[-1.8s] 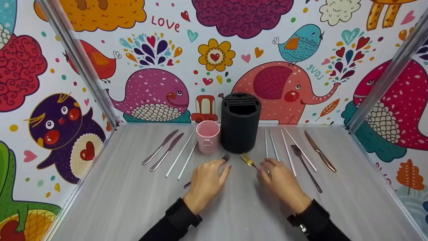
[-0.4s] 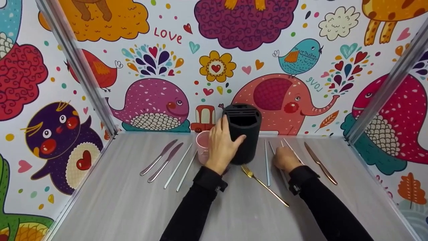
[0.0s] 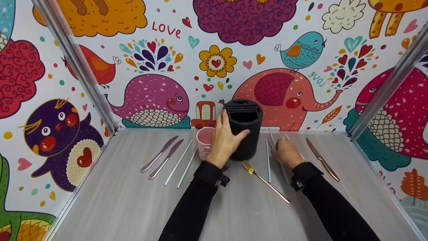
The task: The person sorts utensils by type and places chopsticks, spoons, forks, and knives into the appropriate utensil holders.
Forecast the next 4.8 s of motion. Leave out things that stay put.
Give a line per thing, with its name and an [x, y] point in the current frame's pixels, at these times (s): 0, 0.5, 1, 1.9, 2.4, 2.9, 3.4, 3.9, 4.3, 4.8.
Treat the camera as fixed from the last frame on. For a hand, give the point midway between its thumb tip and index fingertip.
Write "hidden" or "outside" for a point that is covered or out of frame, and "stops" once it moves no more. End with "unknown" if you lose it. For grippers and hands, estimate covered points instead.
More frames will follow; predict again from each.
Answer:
light blue chopstick: [276, 148] [281, 125] [284, 93] [275, 94] [266, 98] [264, 102] [263, 104] [262, 110] stops
right hand: [275, 154] [279, 126] [284, 94] [274, 96] [263, 107] [260, 111] [260, 109] [258, 119] [258, 121] [268, 123]

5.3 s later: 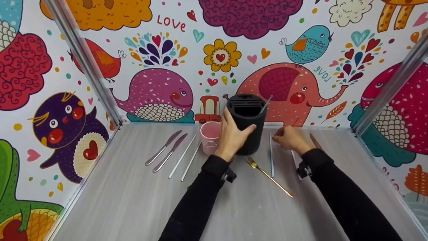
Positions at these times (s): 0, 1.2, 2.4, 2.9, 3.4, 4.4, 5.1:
light blue chopstick: [272, 154] [277, 130] [289, 94] [279, 97] [273, 101] [266, 104] [266, 104]
right hand: [273, 142] [275, 132] [295, 90] [278, 97] [269, 105] [260, 113] [265, 116]

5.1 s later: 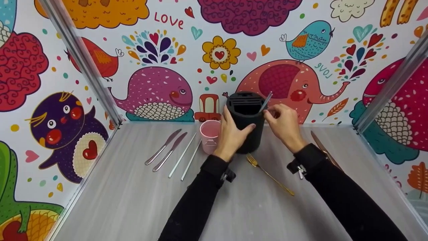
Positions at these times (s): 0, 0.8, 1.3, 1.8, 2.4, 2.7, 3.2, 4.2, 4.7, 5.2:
pink chopstick: [302, 146] [302, 146] [302, 146] [305, 148] [309, 145] [311, 131] [322, 108] [300, 91] [280, 94] [272, 98]
right hand: [266, 115] [289, 127] [301, 144] [308, 157] [311, 155] [310, 142] [314, 116] [291, 95] [274, 98] [268, 104]

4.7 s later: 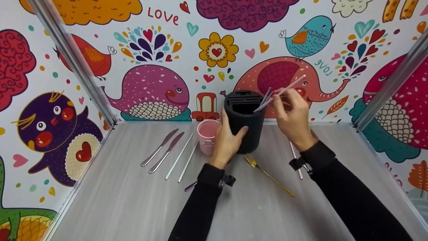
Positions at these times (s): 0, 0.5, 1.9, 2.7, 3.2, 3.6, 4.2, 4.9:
pink chopstick: [280, 93] [271, 97] [265, 99] stops
pink chopstick: [296, 157] [296, 157] [296, 157] [296, 157] [284, 143] [281, 136] [289, 112] [291, 92]
right hand: [274, 97] [267, 103] [279, 121] [293, 148] [281, 146] [278, 131] [294, 106] [292, 91]

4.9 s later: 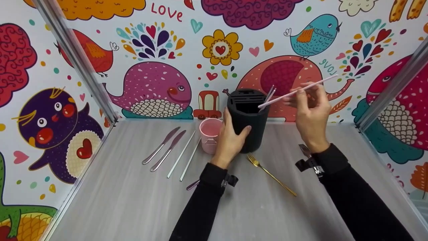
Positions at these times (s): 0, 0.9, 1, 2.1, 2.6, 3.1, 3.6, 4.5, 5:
pink chopstick: [298, 91] [273, 98] [271, 99] stops
dark metal fork: [309, 157] [309, 157] [309, 157] [309, 157] [309, 157] [309, 157] [297, 140] [278, 113] [266, 96]
right hand: [297, 90] [267, 106] [266, 108] [273, 119] [293, 137] [311, 164] unknown

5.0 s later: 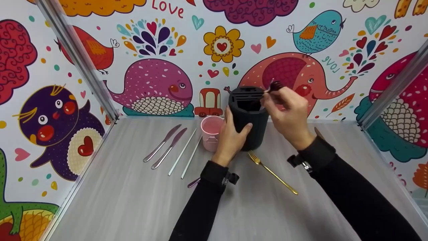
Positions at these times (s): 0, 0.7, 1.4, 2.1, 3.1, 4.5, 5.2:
dark metal fork: [269, 94] [250, 101] [235, 98] [229, 90] stops
right hand: [264, 100] [245, 107] [241, 113] [263, 106] [263, 117] [260, 145] [265, 170]

